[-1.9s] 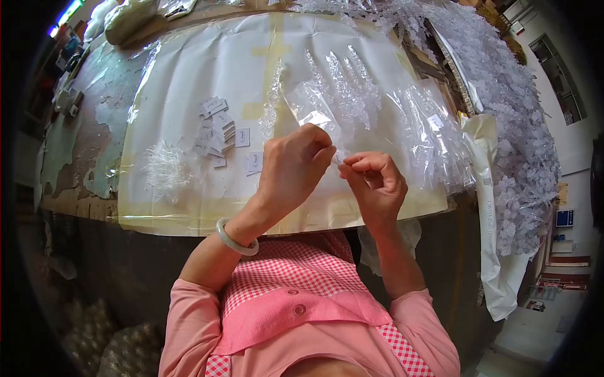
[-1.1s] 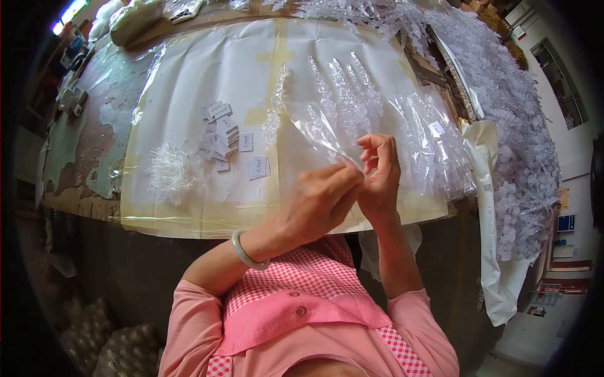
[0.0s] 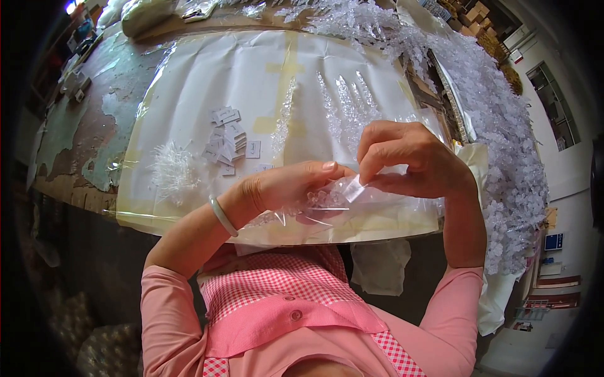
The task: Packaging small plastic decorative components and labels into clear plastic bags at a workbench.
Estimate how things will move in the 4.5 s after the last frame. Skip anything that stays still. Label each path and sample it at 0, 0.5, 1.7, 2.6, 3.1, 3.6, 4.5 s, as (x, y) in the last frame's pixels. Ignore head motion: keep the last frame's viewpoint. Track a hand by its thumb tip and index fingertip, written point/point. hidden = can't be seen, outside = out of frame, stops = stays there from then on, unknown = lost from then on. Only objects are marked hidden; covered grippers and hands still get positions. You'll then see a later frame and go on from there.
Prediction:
clear plastic bag with icicle ornament: (300, 209) (291, 218) (307, 214) (315, 170) (327, 176) (326, 188) (337, 174)
small white label tag: (353, 190) (340, 193) (337, 193) (322, 170) hidden hidden hidden
left hand: (343, 161)/(364, 188) (339, 157)/(358, 187) (360, 201)/(359, 175) (336, 178)/(329, 151) (350, 197)/(344, 167) (348, 206)/(346, 175) (358, 194)/(352, 158)
right hand: (372, 185)/(371, 178) (359, 201)/(363, 187) (366, 183)/(347, 175) (353, 180)/(357, 154) (367, 170)/(378, 161) (372, 174)/(360, 157) (355, 129)/(360, 129)

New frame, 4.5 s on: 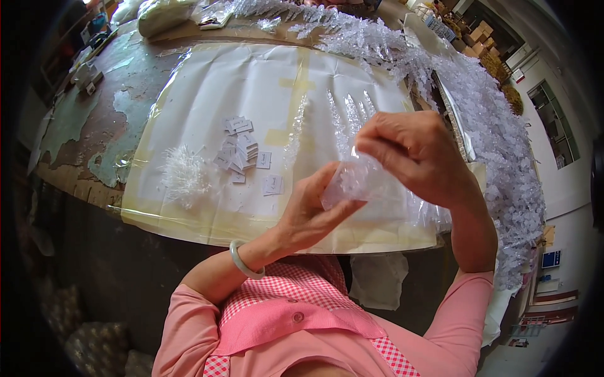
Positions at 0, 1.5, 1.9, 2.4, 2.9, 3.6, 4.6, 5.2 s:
clear plastic bag with icicle ornament: (351, 184) (366, 200) (343, 235) (451, 144) (436, 165) (423, 165) stops
small white label tag: hidden hidden hidden (461, 167) (448, 172) (439, 174) stops
small white label tag: hidden hidden hidden hidden hidden (276, 186) (213, 200) (200, 206)
left hand: (366, 204)/(361, 172) (353, 213)/(355, 187) (345, 249)/(352, 226) (343, 221)/(360, 188) (292, 220)/(301, 196) (270, 220)/(274, 206) (223, 204)/(220, 201) (202, 208)/(205, 203)
right hand: (370, 144)/(373, 144) (366, 172)/(373, 164) (345, 256)/(334, 207) (472, 172)/(471, 163) (459, 179)/(460, 176) (292, 191)/(292, 176) (274, 172)/(271, 167) (278, 194)/(275, 187)

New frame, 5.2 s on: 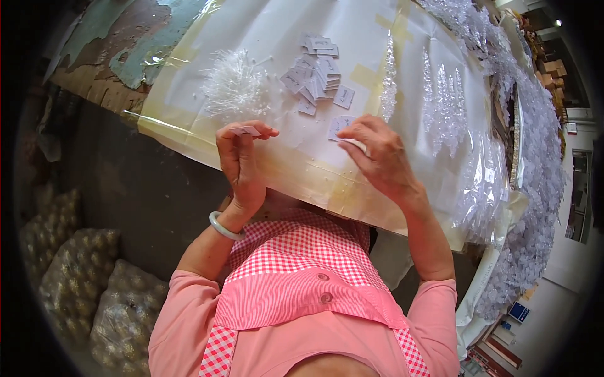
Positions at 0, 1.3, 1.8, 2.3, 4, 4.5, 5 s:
small white label tag: (246, 131) hidden hidden (370, 193) (368, 178) (371, 179) (383, 182)
left hand: (250, 135)/(255, 130) (249, 131)/(252, 127) (246, 118)/(248, 115) (375, 192)/(374, 197) (365, 181)/(377, 173) (363, 185)/(370, 181) (361, 138)/(355, 140)
right hand: (350, 143)/(349, 134) (281, 123)/(287, 116) (348, 175)/(351, 177) (396, 179)/(380, 180) (379, 185)/(381, 187) (377, 188)/(379, 186) (393, 188)/(396, 186)

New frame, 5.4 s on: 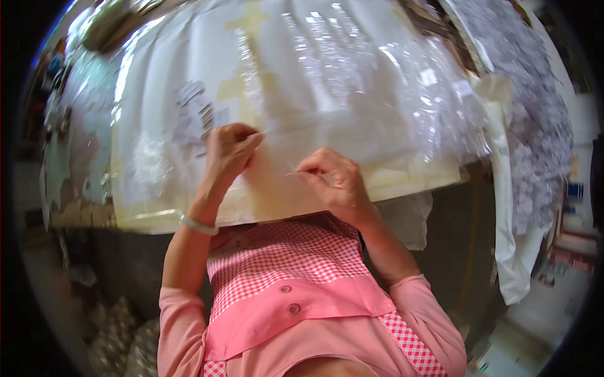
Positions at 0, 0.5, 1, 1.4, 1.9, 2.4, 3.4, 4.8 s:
clear plastic icicle ornament: (249, 71) (249, 71) (249, 71) (249, 71) (249, 71) (249, 71) (264, 94) (208, 84)
small white label tag: (283, 168) (273, 165) (262, 162) (255, 164) (248, 161) hidden hidden hidden
left hand: (262, 134)/(261, 140) (249, 155)/(250, 152) (253, 173)/(255, 167) (253, 173)/(254, 165) (251, 172)/(247, 163) (249, 182)/(247, 176) (261, 167)/(255, 162) (286, 170)/(268, 153)
right hand: (306, 174)/(307, 169) (278, 168)/(281, 163) (276, 164)/(277, 161) (266, 163)/(269, 160) (260, 165)/(261, 161) (284, 159)/(277, 153) (279, 165)/(274, 161) (326, 138)/(336, 138)

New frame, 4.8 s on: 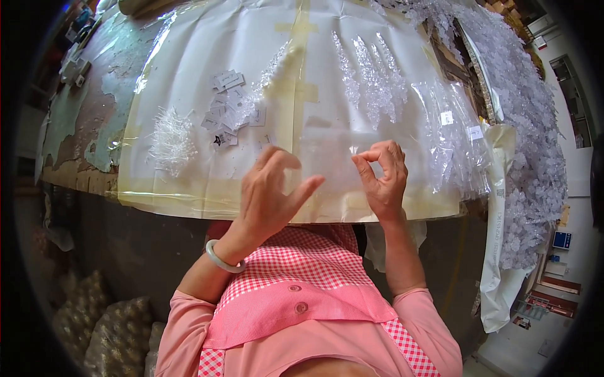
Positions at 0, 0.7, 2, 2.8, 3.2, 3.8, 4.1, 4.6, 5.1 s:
clear plastic icicle ornament: (264, 83) (264, 83) (264, 83) (270, 72) (276, 80) (307, 144) (320, 116) (315, 103) (339, 96)
small white label tag: hidden hidden hidden hidden hidden (334, 214) (317, 211) (339, 194) (342, 189)
clear plastic bag: hidden hidden (243, 91) (227, 75) (219, 68) (293, 72) (288, 70) (280, 69) (318, 71)
left hand: (318, 180)/(304, 160) (225, 78)/(232, 74) (254, 134)/(252, 133) (156, 92)/(154, 69) (217, 78)/(219, 55) (291, 92)/(305, 75) (318, 130)/(338, 109) (317, 119)/(317, 116) (336, 137)/(339, 136)
right hand: (357, 158)/(367, 160) (311, 164)/(316, 169) (268, 119)/(262, 99) (252, 113)/(259, 91) (288, 129)/(287, 109) (345, 190)/(326, 162) (339, 162)/(332, 137) (359, 141)/(353, 127) (371, 141)/(367, 125)

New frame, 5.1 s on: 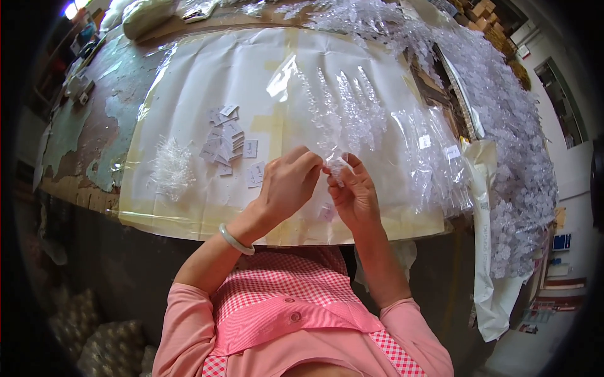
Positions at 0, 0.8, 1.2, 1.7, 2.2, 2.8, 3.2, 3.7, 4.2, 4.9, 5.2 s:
clear plastic icicle ornament: (322, 127) (314, 147) (290, 138) (289, 134) (270, 128) (238, 134) (234, 141) (233, 139) (231, 142) (233, 145) (236, 144)
small white label tag: (327, 212) (330, 212) (316, 210) (306, 211) (320, 220) (311, 207) (305, 198) (298, 186) (306, 193) (312, 167) (306, 161)
clear plastic bag: (302, 106) (301, 129) (281, 127) (286, 129) (269, 126) (230, 130) (225, 137) (225, 136) (226, 137) (229, 142) (233, 141)
left hand: (320, 164)/(322, 163) (328, 186)/(328, 183) (304, 168)/(297, 167) (306, 183)/(300, 179) (287, 131)/(295, 126) (251, 128)/(254, 119) (252, 133)/(248, 121) (253, 133)/(248, 117) (237, 128)/(240, 120) (241, 130)/(247, 124) (249, 133)/(255, 121)
right hand: (352, 166)/(349, 153) (340, 166)/(335, 163) (322, 168)/(323, 170) (315, 169)/(320, 168) (330, 178)/(334, 168) (291, 179)/(295, 171) (294, 179)/(298, 175) (321, 169)/(326, 153) (317, 184)/(309, 165) (329, 166)/(326, 158) (322, 163)/(322, 154)

